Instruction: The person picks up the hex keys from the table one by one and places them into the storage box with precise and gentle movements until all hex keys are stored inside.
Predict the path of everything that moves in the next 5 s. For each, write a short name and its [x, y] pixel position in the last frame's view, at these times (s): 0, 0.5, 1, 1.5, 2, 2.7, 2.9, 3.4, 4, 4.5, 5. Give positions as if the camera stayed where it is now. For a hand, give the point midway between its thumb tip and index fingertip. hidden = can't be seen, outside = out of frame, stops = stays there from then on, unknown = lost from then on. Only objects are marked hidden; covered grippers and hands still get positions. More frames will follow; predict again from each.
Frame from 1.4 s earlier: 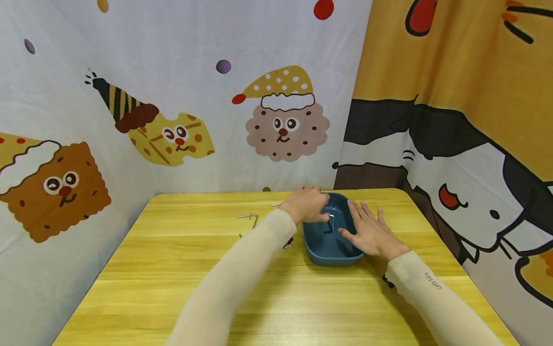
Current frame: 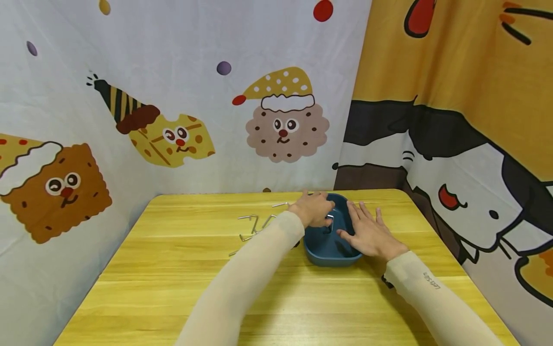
long steel hex key: [233, 253] [233, 253] [233, 253] [233, 253] [233, 253] [233, 253] [233, 253] [248, 242] [249, 252] [248, 253] [248, 257]
left hand: [335, 216] [325, 214] [311, 209] [292, 210] [264, 222] [240, 235] [242, 244] [245, 254] [250, 256] [254, 259] [254, 258]

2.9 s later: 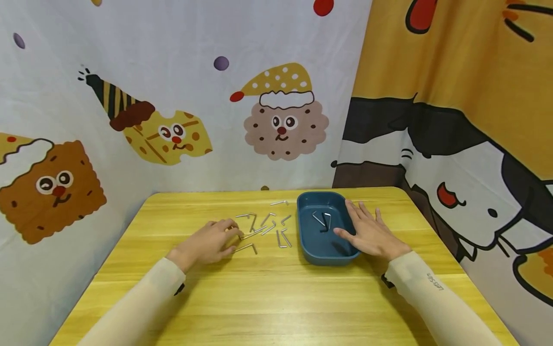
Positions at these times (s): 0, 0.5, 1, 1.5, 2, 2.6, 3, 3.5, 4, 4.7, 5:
long steel hex key: [245, 248] [249, 244] [249, 254] [248, 255] [248, 259] [247, 260] [247, 259] [247, 259] [248, 258] [255, 257] [261, 252]
left hand: [240, 242] [243, 253] [249, 255] [252, 258] [253, 257] [254, 258] [257, 258] [255, 258] [255, 260] [259, 260] [266, 252]

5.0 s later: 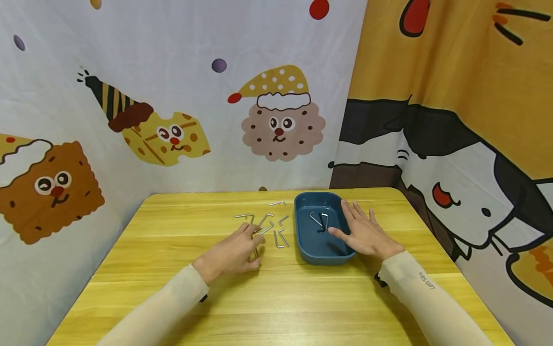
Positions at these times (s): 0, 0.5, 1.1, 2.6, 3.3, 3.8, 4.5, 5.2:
long steel hex key: [257, 251] [271, 242] [288, 233] [319, 222] [324, 223] [313, 231] stops
left hand: [263, 252] [277, 242] [296, 231] [322, 227] [326, 229] [321, 225] [303, 219] [270, 222]

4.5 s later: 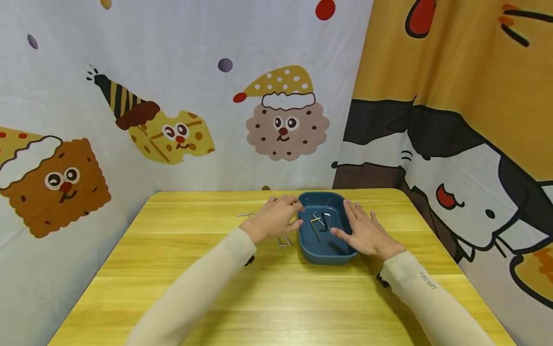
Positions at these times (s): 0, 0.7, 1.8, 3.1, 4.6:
long steel hex key: [245, 233] [245, 233] [245, 233] [256, 241] [257, 245]
left hand: [305, 218] [273, 221] [245, 237] [259, 245] [259, 253]

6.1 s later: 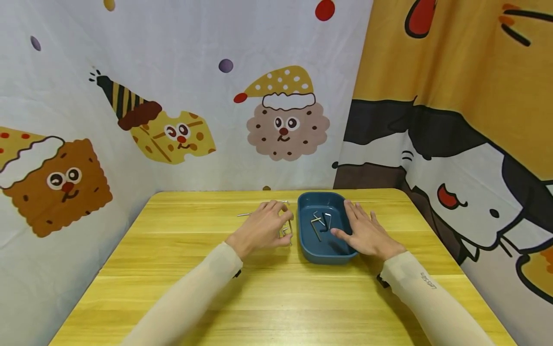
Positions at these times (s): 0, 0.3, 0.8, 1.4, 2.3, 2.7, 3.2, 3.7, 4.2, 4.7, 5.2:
long steel hex key: [290, 228] [299, 225] [308, 220] [315, 218] [314, 231] [314, 237] stops
left hand: [294, 227] [303, 225] [313, 222] [319, 221] [324, 229] [325, 229] [312, 222] [277, 219] [255, 221] [247, 223] [247, 227]

